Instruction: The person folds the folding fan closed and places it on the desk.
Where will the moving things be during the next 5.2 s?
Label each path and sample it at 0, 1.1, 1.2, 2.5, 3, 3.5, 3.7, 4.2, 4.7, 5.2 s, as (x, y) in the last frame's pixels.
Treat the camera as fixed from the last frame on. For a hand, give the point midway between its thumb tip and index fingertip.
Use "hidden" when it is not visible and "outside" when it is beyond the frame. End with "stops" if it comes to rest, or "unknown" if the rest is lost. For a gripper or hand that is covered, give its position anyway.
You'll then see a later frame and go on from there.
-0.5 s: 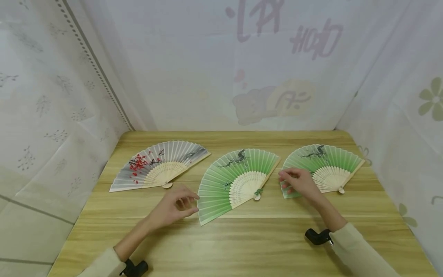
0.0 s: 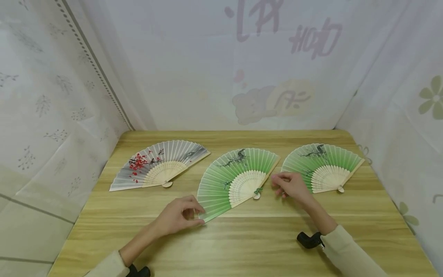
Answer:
green folding fan with tassel: (236, 176) (236, 176) (236, 176) (237, 177) (239, 170) (248, 148) (252, 141) (252, 133) (255, 126) (259, 124)
left hand: (198, 220) (199, 221) (199, 222) (196, 222) (191, 211) (189, 178) (188, 168) (187, 156) (187, 149) (198, 152)
right hand: (267, 179) (261, 181) (261, 181) (258, 183) (260, 177) (269, 164) (271, 160) (271, 156) (273, 149) (277, 149)

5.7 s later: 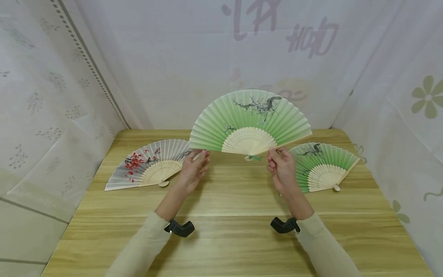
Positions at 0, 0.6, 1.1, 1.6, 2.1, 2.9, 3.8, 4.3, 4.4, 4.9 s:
green folding fan with tassel: (250, 125) (244, 127) (240, 133) (237, 135) (237, 136) (238, 137) (239, 139) stops
left hand: (199, 151) (194, 149) (191, 151) (191, 150) (192, 148) (198, 145) (202, 144) stops
right hand: (266, 150) (259, 152) (255, 156) (252, 156) (251, 156) (251, 155) (250, 155) stops

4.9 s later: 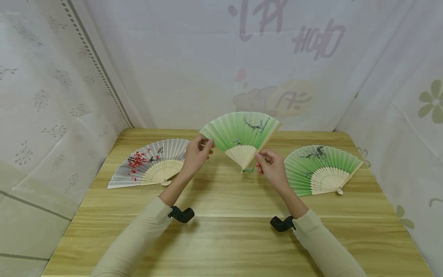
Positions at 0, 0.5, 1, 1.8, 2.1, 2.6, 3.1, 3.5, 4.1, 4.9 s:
left hand: (207, 143) (208, 143) (209, 142) (212, 142) (213, 141) (216, 140) (217, 140) (217, 140) (218, 140) (221, 140)
right hand: (250, 157) (249, 158) (248, 159) (246, 159) (246, 158) (245, 159) (244, 160) stops

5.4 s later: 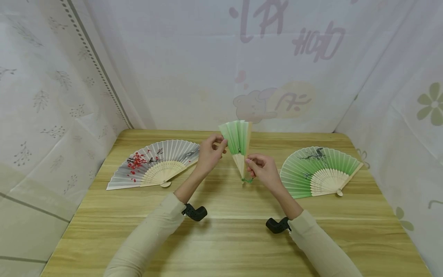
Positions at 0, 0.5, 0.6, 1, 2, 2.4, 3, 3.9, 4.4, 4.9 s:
left hand: (221, 142) (221, 141) (221, 141) (220, 141) (221, 141) (222, 142) (225, 148) stops

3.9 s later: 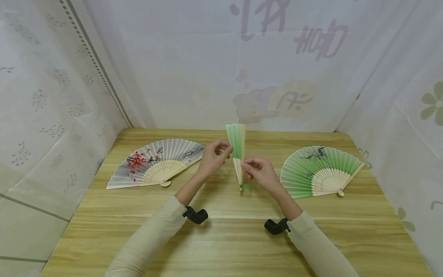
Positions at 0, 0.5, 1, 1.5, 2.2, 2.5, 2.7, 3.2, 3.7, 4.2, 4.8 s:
green folding fan with tassel: (237, 155) (236, 155) (237, 156) (238, 157) (240, 159) (240, 160) (239, 160) (239, 160) (239, 162) (240, 163) (239, 168)
left hand: (226, 149) (226, 148) (227, 150) (229, 152) (232, 160) (231, 161) (232, 161) (232, 160) (232, 161) (231, 163) (231, 167)

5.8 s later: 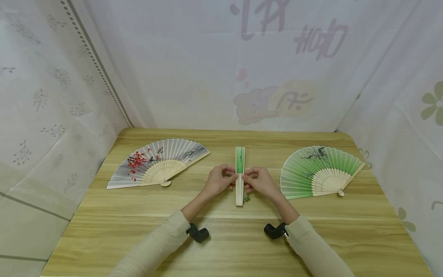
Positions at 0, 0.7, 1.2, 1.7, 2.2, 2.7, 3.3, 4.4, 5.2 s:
left hand: (231, 175) (231, 178) (230, 179) (222, 173) (197, 170) (167, 173) (139, 176) (104, 183) (101, 180)
right hand: (237, 178) (236, 180) (237, 181) (234, 177) (222, 171) (201, 167) (185, 172) (168, 173) (166, 172)

